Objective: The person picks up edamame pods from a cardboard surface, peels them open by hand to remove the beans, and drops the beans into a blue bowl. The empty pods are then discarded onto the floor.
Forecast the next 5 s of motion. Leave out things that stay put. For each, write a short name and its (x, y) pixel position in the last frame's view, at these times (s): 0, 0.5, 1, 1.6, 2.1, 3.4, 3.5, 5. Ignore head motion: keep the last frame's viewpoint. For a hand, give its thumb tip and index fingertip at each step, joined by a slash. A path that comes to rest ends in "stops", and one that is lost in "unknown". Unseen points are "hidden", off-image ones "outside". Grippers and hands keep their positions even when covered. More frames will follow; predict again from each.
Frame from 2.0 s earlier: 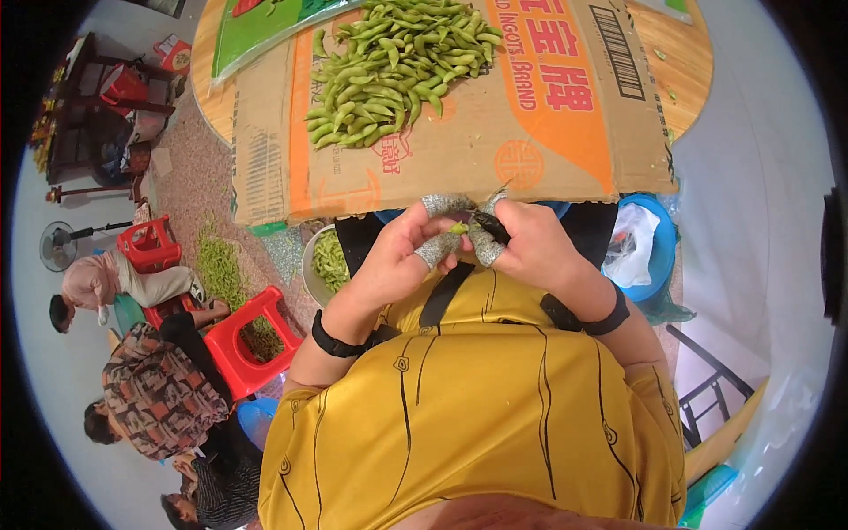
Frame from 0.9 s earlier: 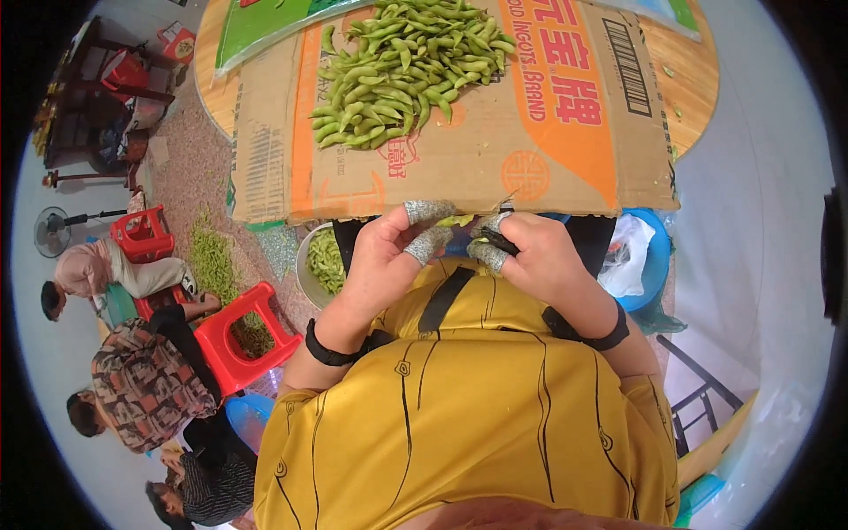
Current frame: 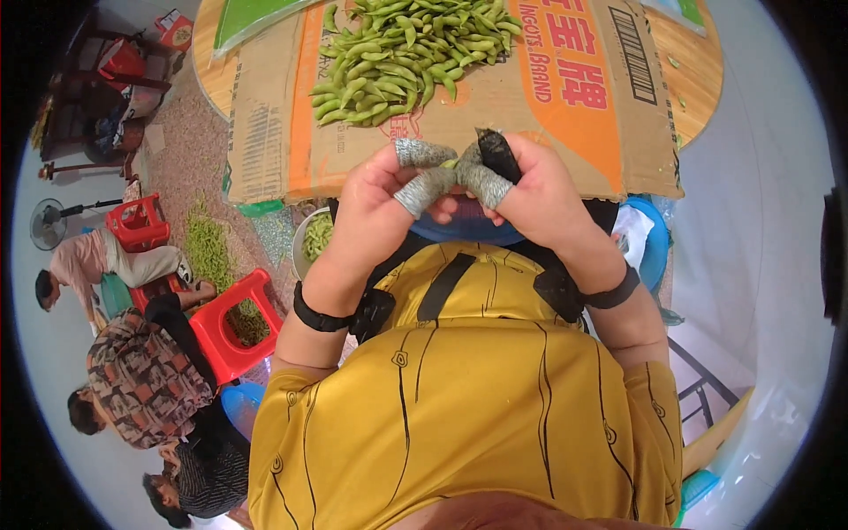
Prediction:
green edamame pod: (450, 164) (463, 197) (464, 205) hidden hidden hidden hidden hidden
green edamame pod: (449, 87) (449, 87) (449, 87) (449, 87) hidden (476, 213) (476, 213) (470, 228)
blue plastic bowl: (464, 223) (464, 223) (464, 223) (464, 223) (442, 221) (463, 210) stops
left hand: (441, 178)/(444, 156) (444, 198)/(449, 195) (448, 201)/(455, 207) (364, 239)/(363, 229) (458, 267)/(451, 256) (472, 235)/(475, 206) (472, 235)/(474, 206) (466, 242)/(474, 205)
right hand: (468, 175)/(465, 175) (478, 201)/(472, 192) (481, 225)/(484, 203) (476, 169)/(491, 156) (456, 101)/(463, 85) (505, 252)/(491, 233) (504, 252)/(489, 234) (490, 247)/(473, 239)

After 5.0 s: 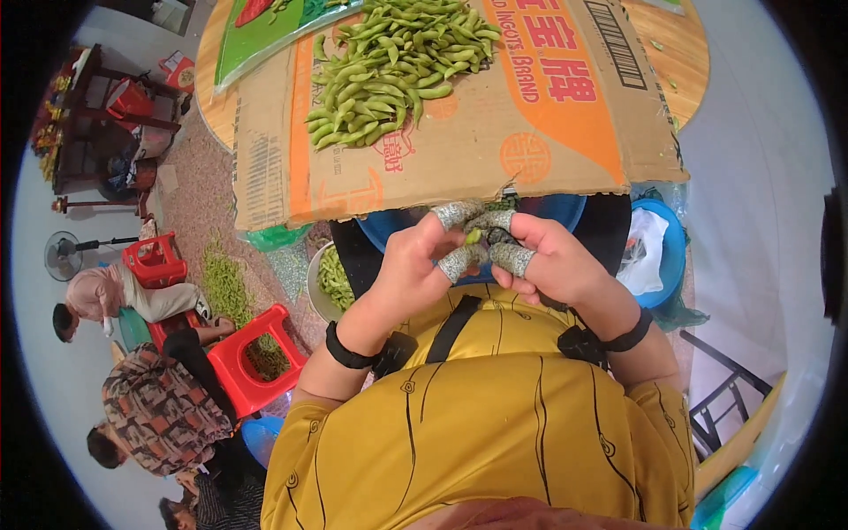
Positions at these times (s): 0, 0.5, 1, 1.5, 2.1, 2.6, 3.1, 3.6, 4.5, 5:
green edamame pod: (473, 237) (477, 231) (479, 241) (476, 261) (475, 239) (403, 247) hidden hidden hidden hidden
green edamame pod: (435, 91) (435, 91) (435, 91) (435, 91) (435, 91) (435, 91) (443, 115) (473, 185) (476, 231) (481, 227)
left hand: (471, 253)/(475, 214) (470, 245)/(484, 214) (459, 261)/(468, 221) (448, 266)/(483, 219) (463, 251)/(473, 218) (386, 263)/(394, 239) (389, 237)/(387, 210) (471, 210)/(469, 164) (467, 244)/(473, 202) (467, 244)/(484, 202)
right hand: (496, 254)/(477, 248) (501, 254)/(485, 245) (491, 246)/(489, 232) (486, 258)/(472, 252) (481, 257)/(473, 236) (481, 172)/(485, 157) (474, 124)/(477, 112) (513, 220)/(500, 197) (502, 245)/(481, 237) (500, 246)/(480, 236)

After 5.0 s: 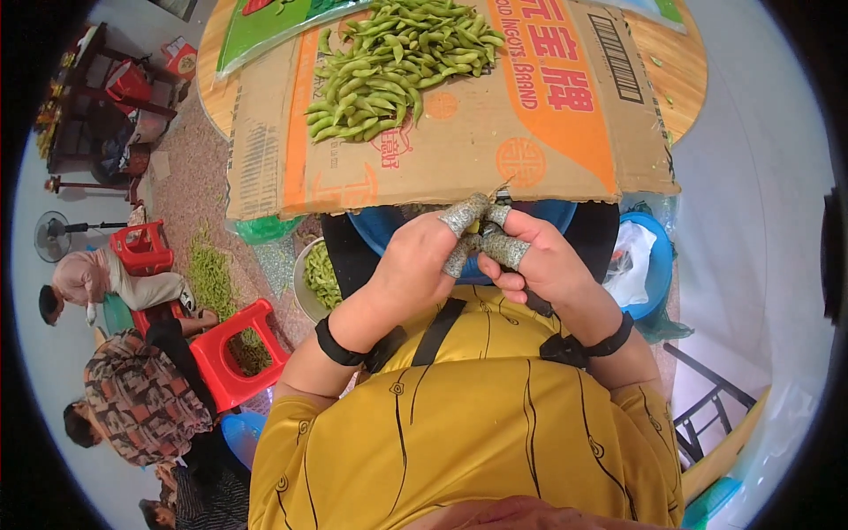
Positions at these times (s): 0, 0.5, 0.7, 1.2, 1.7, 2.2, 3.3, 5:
green edamame pod: (473, 228) (473, 234) (476, 251) (447, 253) (418, 255) hidden hidden hidden
green edamame pod: hidden hidden hidden hidden hidden hidden (465, 199) (471, 244)
left hand: (458, 245)/(477, 203) (461, 258)/(481, 223) (463, 269)/(484, 230) (461, 276)/(470, 215) (403, 269)/(413, 239) (369, 264)/(369, 241) (457, 225)/(463, 181) (450, 266)/(467, 244)
right hand: (491, 247)/(472, 237) (495, 251)/(484, 240) (487, 248)/(487, 229) (479, 268)/(479, 260) (495, 225)/(497, 206) (477, 70)/(492, 60) (500, 246)/(488, 224) (486, 260)/(500, 242)

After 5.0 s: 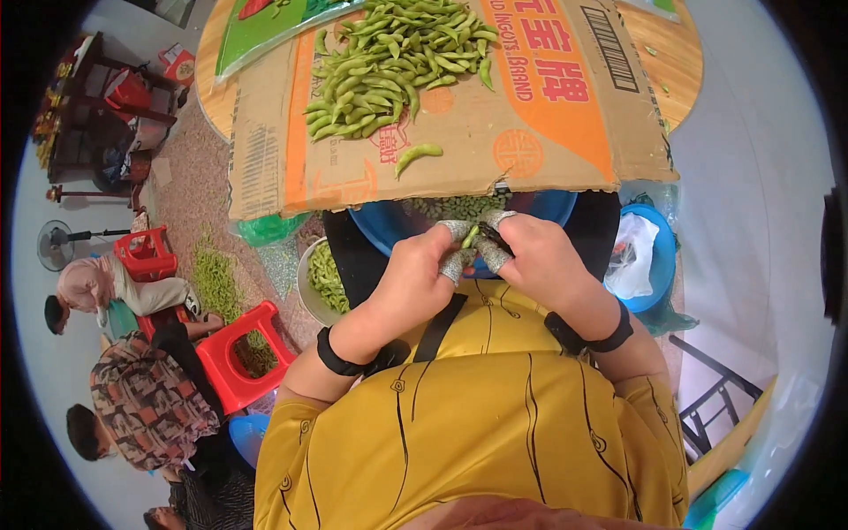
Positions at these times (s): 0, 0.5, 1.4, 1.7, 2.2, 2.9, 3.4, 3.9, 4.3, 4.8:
green edamame pod: (470, 237) (461, 235) (438, 260) hidden hidden hidden hidden hidden hidden hidden
curved green edamame pod: (417, 154) (417, 154) (417, 154) (417, 154) (454, 182) (472, 207) (469, 228) (483, 242) (470, 218) (473, 230)
left hand: (451, 259)/(467, 237) (444, 243)/(447, 236) (427, 262)/(433, 255) (374, 250)/(377, 233) (433, 206)/(431, 183) (459, 231)/(457, 198) (452, 246)/(450, 192) (453, 255)/(466, 211) (455, 245)/(464, 208) (454, 248)/(464, 204)
right hand: (486, 252)/(500, 234) (486, 242)/(501, 228) (471, 264)/(474, 242) (467, 253)/(477, 239) (487, 239)/(487, 235) (498, 243)/(480, 229) (492, 254)/(467, 231) (499, 249)/(473, 229) (510, 252)/(486, 235) (508, 256)/(479, 234)

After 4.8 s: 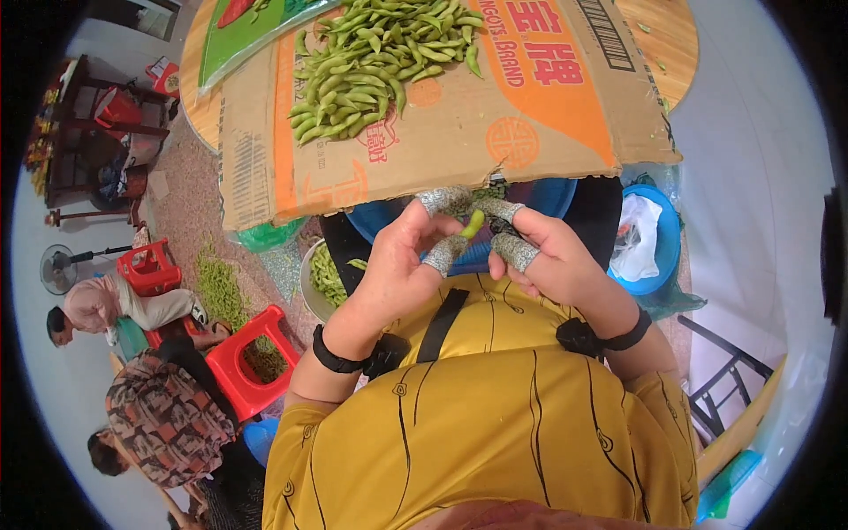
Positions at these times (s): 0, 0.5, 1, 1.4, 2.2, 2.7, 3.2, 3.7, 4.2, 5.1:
curved green edamame pod: (472, 225) (469, 222) (468, 238) (483, 222) (480, 219) (467, 225) (478, 246) (465, 253) (461, 243) (463, 244)
left hand: (453, 246)/(461, 199) (449, 245)/(456, 198) (440, 246)/(467, 197) (463, 234)/(478, 195) (470, 237)/(484, 207) (464, 249)/(469, 221) (466, 265)/(479, 243) (462, 259)/(456, 207) (447, 258)/(447, 213) (453, 249)/(461, 213)
right hand: (510, 251)/(478, 229) (506, 250)/(476, 227) (506, 262)/(469, 240) (492, 229)/(475, 222) (487, 233)/(473, 222) (494, 239)/(509, 225) (492, 240)/(495, 227) (483, 249)/(488, 232) (500, 236)/(507, 218) (472, 247)/(466, 239)

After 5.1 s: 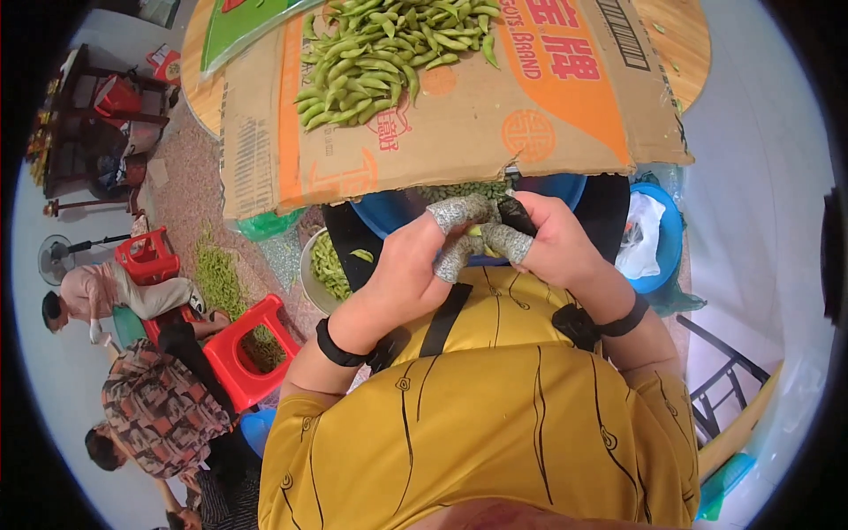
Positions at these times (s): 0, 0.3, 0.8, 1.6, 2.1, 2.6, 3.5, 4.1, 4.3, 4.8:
curved green edamame pod: (476, 237) (464, 257) (467, 275) hidden hidden hidden hidden hidden hidden hidden
green edamame pod: hidden hidden hidden hidden (348, 134) (474, 196) (471, 205) (487, 217) (483, 214) (474, 209)
left hand: (465, 241)/(475, 205) (455, 217)/(460, 182) (464, 233)/(475, 191) (315, 263)/(314, 245) (341, 158)/(341, 142) (468, 225)/(465, 191) (462, 236)/(473, 186) (476, 244)/(490, 197) (465, 238)/(484, 193) (460, 233)/(480, 203)
right hand: (485, 240)/(478, 231) (481, 256)/(485, 235) (478, 241)/(473, 224) (470, 209)/(472, 186) (494, 235)/(497, 221) (491, 207)/(481, 191) (500, 240)/(486, 220) (513, 245)/(485, 230) (509, 239)/(479, 217) (498, 231)/(501, 213)

